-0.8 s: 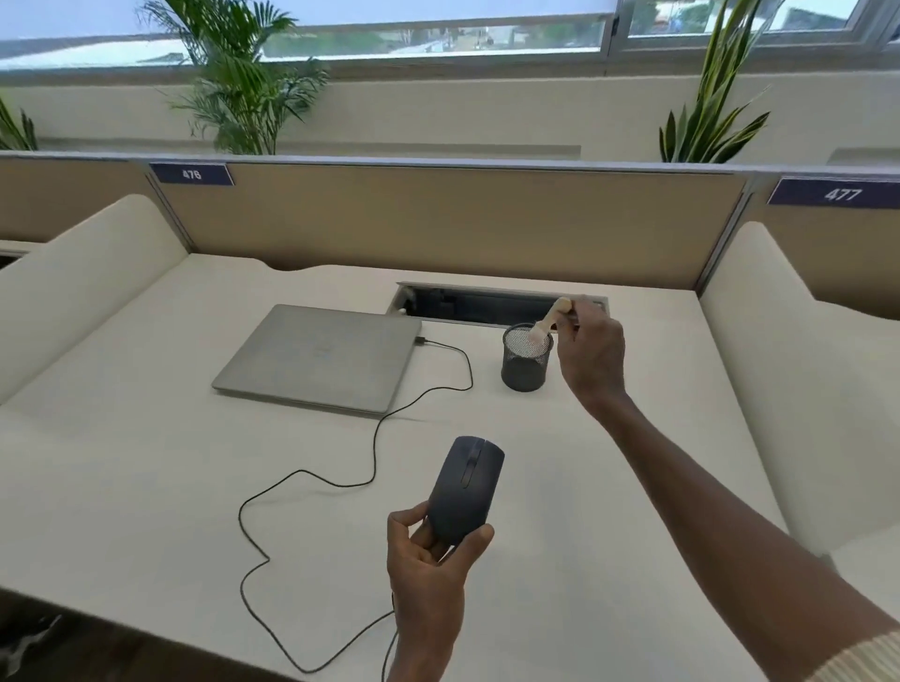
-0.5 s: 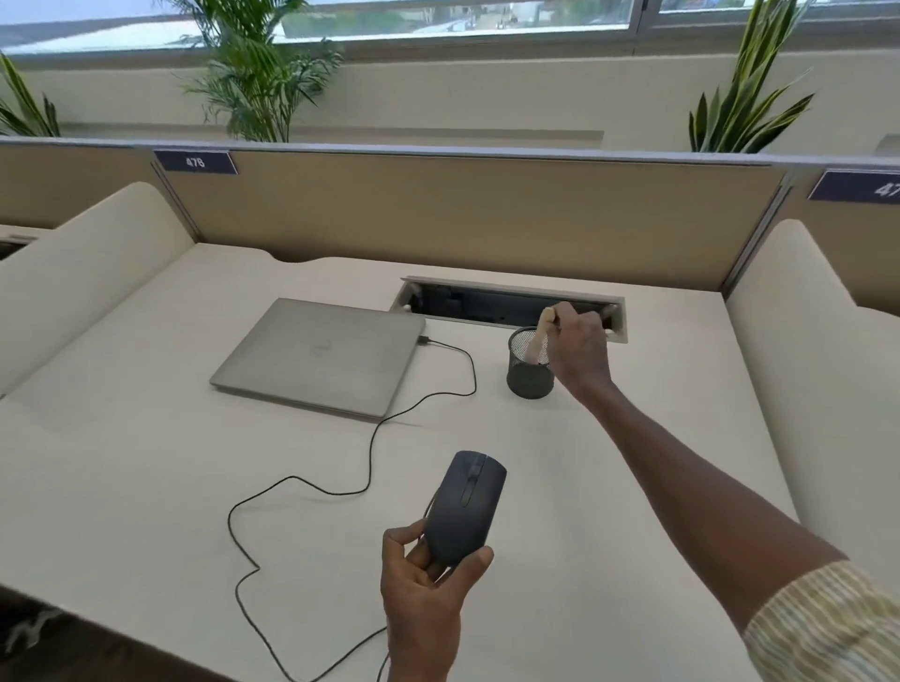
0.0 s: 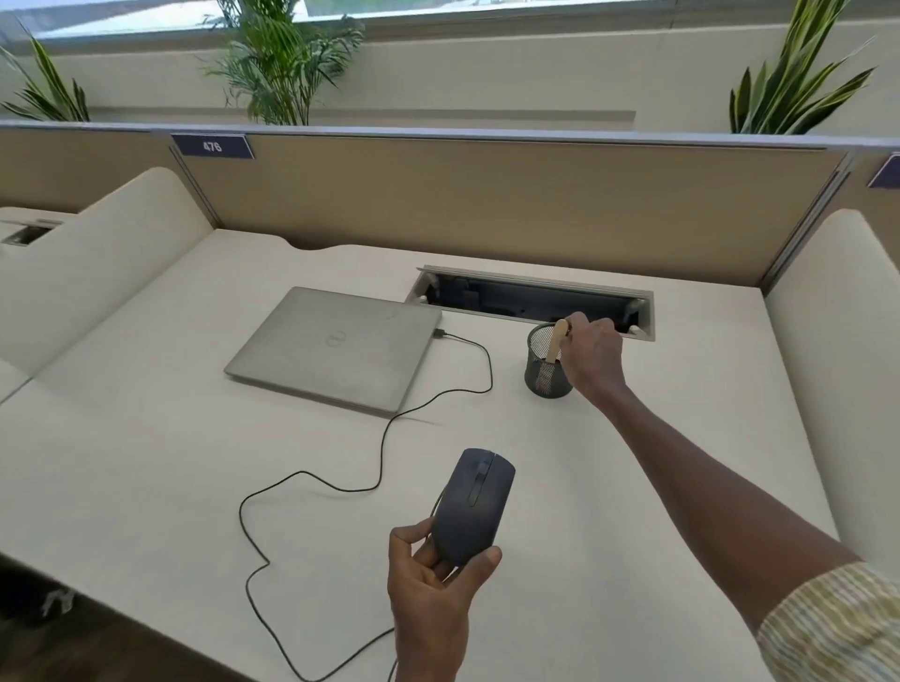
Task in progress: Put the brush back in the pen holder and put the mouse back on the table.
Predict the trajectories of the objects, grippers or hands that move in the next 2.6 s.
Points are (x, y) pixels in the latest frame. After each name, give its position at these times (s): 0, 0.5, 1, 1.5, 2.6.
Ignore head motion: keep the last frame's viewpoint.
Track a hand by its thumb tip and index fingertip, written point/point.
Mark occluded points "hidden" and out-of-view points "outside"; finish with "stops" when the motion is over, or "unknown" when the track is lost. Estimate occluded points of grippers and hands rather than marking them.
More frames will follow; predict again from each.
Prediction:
black wired mouse: (472, 505) (469, 506) (460, 483) (467, 500) (464, 515)
left hand: (496, 567)/(444, 529) (491, 565)/(439, 531) (485, 519)/(434, 501) (469, 539)/(448, 523) (428, 518)/(428, 570)
right hand: (574, 332)/(572, 330) (579, 331)/(580, 320) (503, 431)/(510, 420) (480, 502)/(499, 469) (478, 517)/(484, 531)

